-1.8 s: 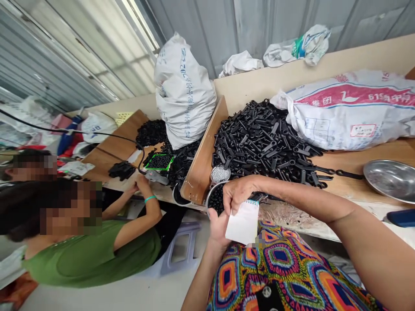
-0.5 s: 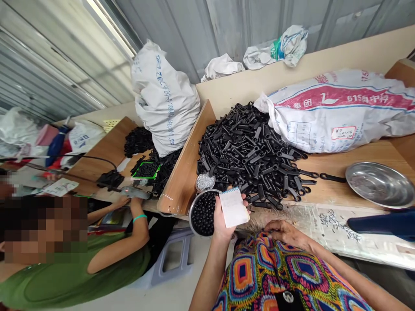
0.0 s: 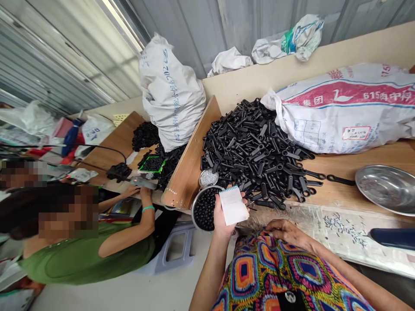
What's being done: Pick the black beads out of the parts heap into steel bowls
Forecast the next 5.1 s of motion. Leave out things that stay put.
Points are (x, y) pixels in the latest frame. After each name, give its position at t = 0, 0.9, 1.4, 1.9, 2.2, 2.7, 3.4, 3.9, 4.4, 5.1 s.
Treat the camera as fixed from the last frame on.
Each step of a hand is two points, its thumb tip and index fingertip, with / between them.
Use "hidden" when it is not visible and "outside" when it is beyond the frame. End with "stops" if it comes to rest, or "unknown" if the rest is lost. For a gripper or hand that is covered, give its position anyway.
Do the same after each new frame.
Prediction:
small white spiral notepad: (233, 206) (223, 207) (219, 209) (219, 208) (218, 210) (215, 214) (214, 214) (216, 212) stops
left hand: (218, 195)/(231, 186) (209, 197)/(223, 188) (204, 201)/(220, 194) (204, 200)/(220, 193) (204, 202)/(220, 195) (201, 206)/(217, 198) (200, 207)/(215, 199) (201, 205)/(217, 197) stops
right hand: (273, 235)/(267, 236) (269, 238)/(266, 241) (266, 239)/(263, 241) (267, 238)/(265, 242) stops

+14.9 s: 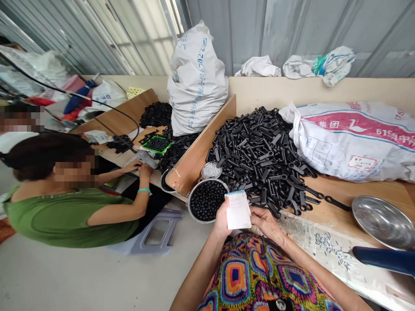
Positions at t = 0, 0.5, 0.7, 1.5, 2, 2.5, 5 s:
small white spiral notepad: (238, 210) (250, 206) (250, 208) (257, 213) (248, 221) (238, 230) hidden
left hand: (228, 196)/(243, 196) (244, 205)/(248, 206) (240, 204)/(244, 205) (256, 216)/(258, 210) (248, 218)/(250, 212) (239, 220)/(244, 216) (350, 303)/(345, 305)
right hand: (247, 219)/(241, 217) (266, 211)/(262, 210) (267, 210)/(263, 209) (277, 199)/(271, 191) (257, 210)/(256, 202) (248, 219)/(247, 215) unknown

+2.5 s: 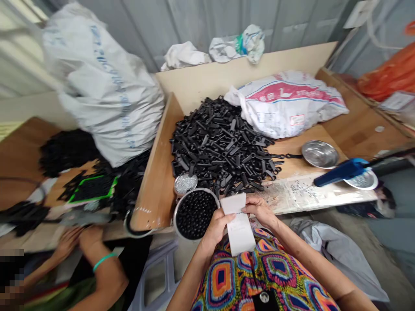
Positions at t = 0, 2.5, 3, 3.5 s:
left hand: (235, 216)/(237, 209) (326, 219)/(324, 222) (251, 238)/(253, 245) (206, 267)/(210, 266)

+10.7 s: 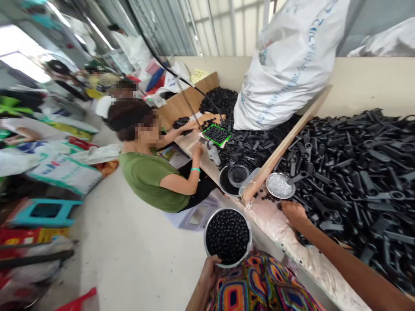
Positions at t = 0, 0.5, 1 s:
steel bowl of black beads: (228, 237) (234, 237) (239, 237)
right hand: (287, 207)/(287, 209) (313, 210)/(313, 201) (276, 206)/(288, 200)

